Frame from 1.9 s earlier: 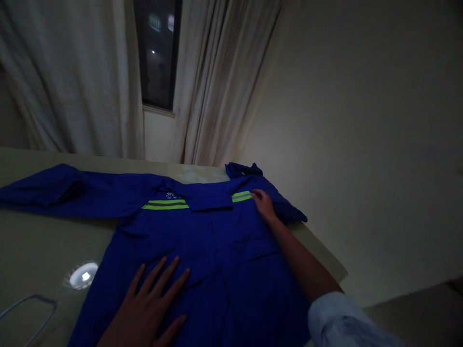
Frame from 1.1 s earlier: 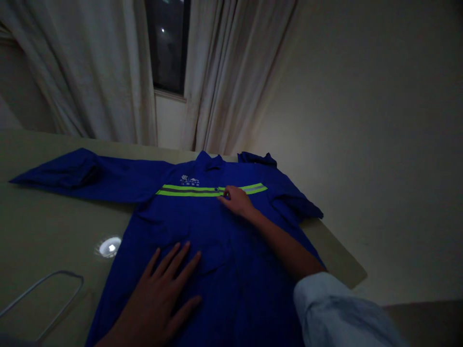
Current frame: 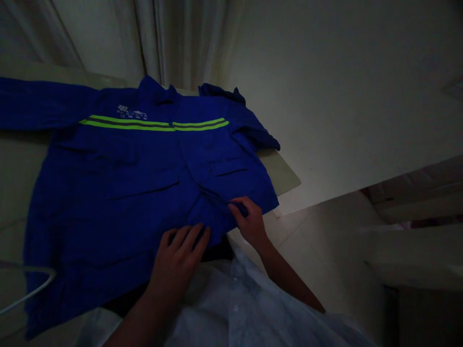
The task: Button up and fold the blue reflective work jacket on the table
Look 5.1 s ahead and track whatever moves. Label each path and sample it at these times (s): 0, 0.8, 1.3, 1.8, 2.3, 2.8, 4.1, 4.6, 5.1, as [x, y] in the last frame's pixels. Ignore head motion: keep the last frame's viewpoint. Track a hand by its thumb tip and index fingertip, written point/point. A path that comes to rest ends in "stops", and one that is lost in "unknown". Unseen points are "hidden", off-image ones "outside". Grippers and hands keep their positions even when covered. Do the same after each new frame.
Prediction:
left hand: [194, 243]/[210, 230] [190, 190]/[196, 192] [194, 190]/[197, 188] [198, 193]/[198, 193] [195, 189]/[192, 188] [199, 184]/[194, 189] [197, 184]/[198, 185] [195, 185]/[202, 186] [196, 197]/[207, 187]
right hand: [230, 204]/[229, 201] [203, 200]/[202, 192] [211, 191]/[204, 189] [216, 192]/[211, 191] [202, 195]/[203, 195] [203, 191]/[201, 191] [202, 190]/[202, 190] [202, 188]/[204, 190] [206, 174]/[205, 178]

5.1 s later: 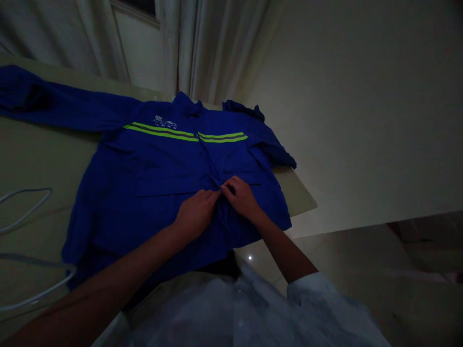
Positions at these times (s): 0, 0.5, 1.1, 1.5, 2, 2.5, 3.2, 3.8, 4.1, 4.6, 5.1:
right hand: [222, 184]/[220, 188] [210, 175]/[208, 175] [210, 174]/[210, 176] [210, 171]/[211, 173] [218, 172]/[209, 164] [240, 166]/[240, 157] [215, 170]/[217, 159] [213, 172]/[212, 161] [211, 170]/[210, 160] [215, 169]/[209, 161] [210, 172]/[211, 165]

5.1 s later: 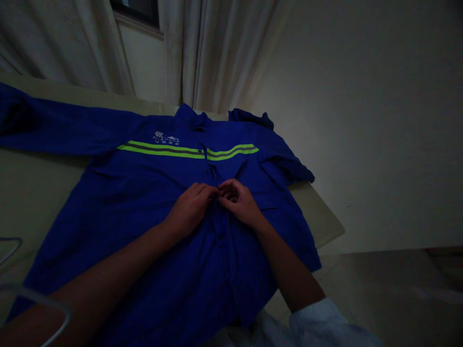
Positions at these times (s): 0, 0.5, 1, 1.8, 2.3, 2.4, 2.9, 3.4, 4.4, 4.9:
left hand: [209, 197]/[218, 194] [209, 197]/[218, 193] [210, 196]/[218, 194] [207, 199]/[213, 200] [211, 200]/[214, 203] [211, 200]/[214, 202] [215, 198]/[215, 197] [213, 200]/[212, 200] [217, 246]/[219, 241] [217, 238]/[223, 241]
right hand: [217, 199]/[218, 189] [218, 200]/[219, 195] [218, 200]/[219, 197] [218, 197]/[218, 195] [217, 197]/[218, 197] [216, 195]/[218, 195] [216, 193]/[217, 195] [215, 195]/[215, 196] [235, 238]/[231, 235] [233, 239]/[229, 240]

